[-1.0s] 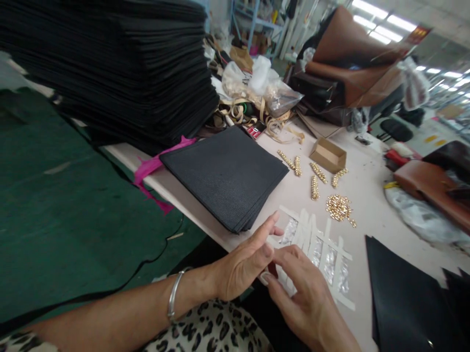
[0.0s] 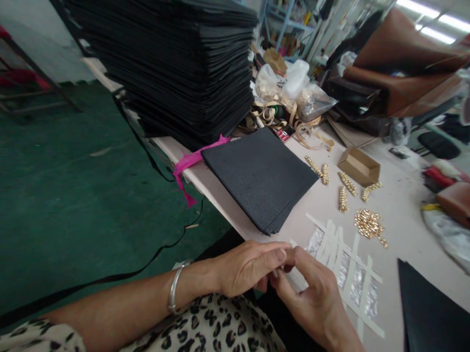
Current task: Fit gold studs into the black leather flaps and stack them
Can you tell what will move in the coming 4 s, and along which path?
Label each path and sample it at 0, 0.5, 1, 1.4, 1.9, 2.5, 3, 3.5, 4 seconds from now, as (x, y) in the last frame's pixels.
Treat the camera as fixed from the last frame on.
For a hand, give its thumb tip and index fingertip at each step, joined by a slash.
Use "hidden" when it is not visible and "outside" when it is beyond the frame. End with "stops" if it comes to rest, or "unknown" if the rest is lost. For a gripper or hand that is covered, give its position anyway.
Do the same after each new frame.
black leather flap: (261, 176) (261, 176) (261, 176) (261, 176) (261, 176) (261, 176) (261, 176) (261, 176) (258, 187)
handful of gold studs: (279, 269) (264, 263) (262, 263) (259, 263) (257, 264) (258, 259) (244, 261) (222, 232) (202, 207)
left hand: (285, 249)/(296, 251) (266, 262)/(289, 250) (264, 263)/(286, 250) (258, 275)/(282, 252) (254, 273)/(277, 250) (258, 270)/(276, 251) (250, 271)/(275, 248) (230, 223)/(240, 214) (223, 195)/(218, 198)
right hand: (280, 268)/(275, 272) (270, 261)/(265, 259) (266, 262)/(267, 268) (264, 268)/(255, 273) (269, 270)/(252, 259) (270, 268)/(253, 256) (255, 271)/(248, 275) (270, 223)/(260, 217) (262, 193)/(256, 191)

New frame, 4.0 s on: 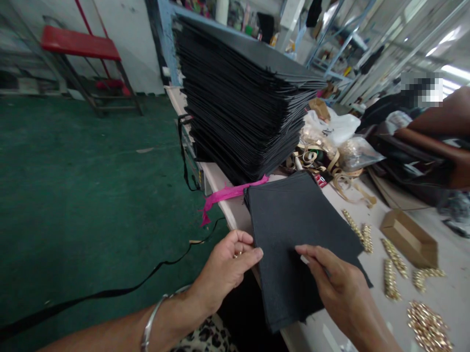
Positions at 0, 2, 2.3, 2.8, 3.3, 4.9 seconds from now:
black leather flap: (300, 244) outside outside outside outside outside
gold stud: (300, 256) hidden outside outside outside outside
left hand: (264, 249)/(255, 246) outside outside outside outside outside
right hand: (306, 257)/(296, 249) outside outside outside outside outside

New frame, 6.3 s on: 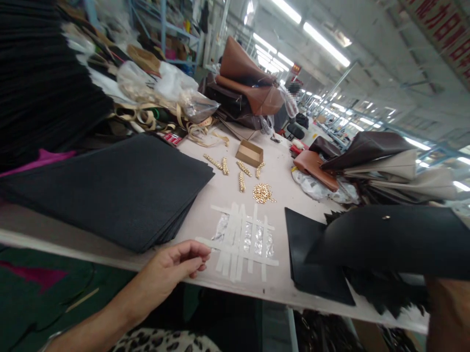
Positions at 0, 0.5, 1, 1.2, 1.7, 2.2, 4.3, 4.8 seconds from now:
black leather flap: (121, 186) (121, 186) (121, 186) (121, 186) (121, 186) (116, 202) (224, 234) (226, 239)
handful of gold studs: hidden (214, 268) (211, 271) (201, 274) (129, 276) hidden hidden hidden
left hand: (209, 258)/(210, 255) (219, 271)/(217, 259) (215, 272)/(215, 253) (204, 276)/(207, 252) (129, 274)/(137, 254) (40, 241)/(64, 234) (186, 273)/(221, 225) (197, 288)/(228, 254)

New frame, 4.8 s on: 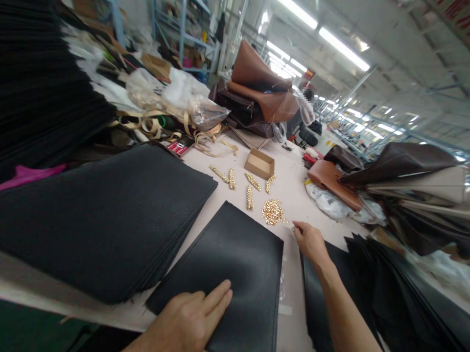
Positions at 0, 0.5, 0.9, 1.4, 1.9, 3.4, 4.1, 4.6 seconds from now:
black leather flap: (229, 279) (231, 277) (231, 282) (232, 279) (233, 274) (320, 287) stops
handful of gold studs: hidden hidden hidden hidden hidden (194, 340) (160, 336) hidden
left hand: (189, 345)/(231, 295) outside/(232, 298) outside/(229, 303) outside/(229, 305) outside/(225, 312) (191, 269)/(226, 269) (167, 315)/(190, 287) (162, 327)/(180, 274)
right hand: (296, 228)/(292, 223) (288, 221)/(289, 220) (272, 237)/(272, 237) (230, 291)/(227, 293) (232, 288)/(234, 292) unknown

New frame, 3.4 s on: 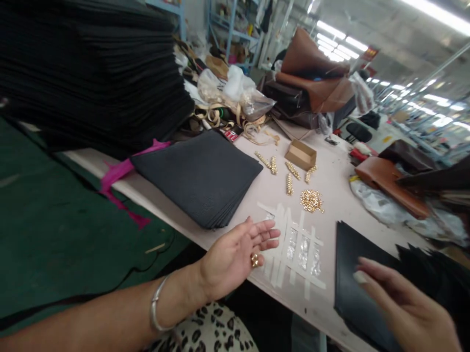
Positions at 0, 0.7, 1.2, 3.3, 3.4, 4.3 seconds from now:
black leather flap: (202, 174) (202, 174) (202, 174) (202, 174) (202, 174) (186, 199)
handful of gold studs: (254, 260) (235, 249) hidden hidden hidden hidden
left hand: (252, 217)/(276, 224) (241, 236)/(252, 227) (237, 243)/(243, 219) (176, 241)/(186, 238) (169, 232)/(180, 230) (156, 208)/(172, 207)

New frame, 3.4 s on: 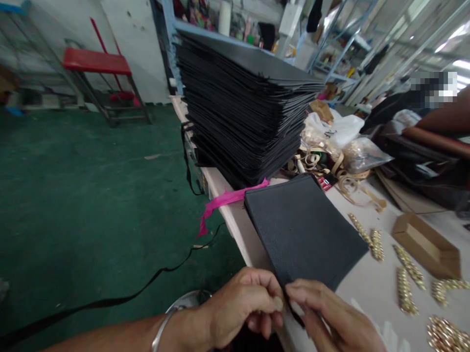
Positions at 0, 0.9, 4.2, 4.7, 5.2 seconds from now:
black leather flap: (305, 235) (288, 261) hidden outside outside
gold stud: hidden (283, 264) hidden outside outside
left hand: (276, 310)/(282, 309) (263, 261)/(269, 260) unknown

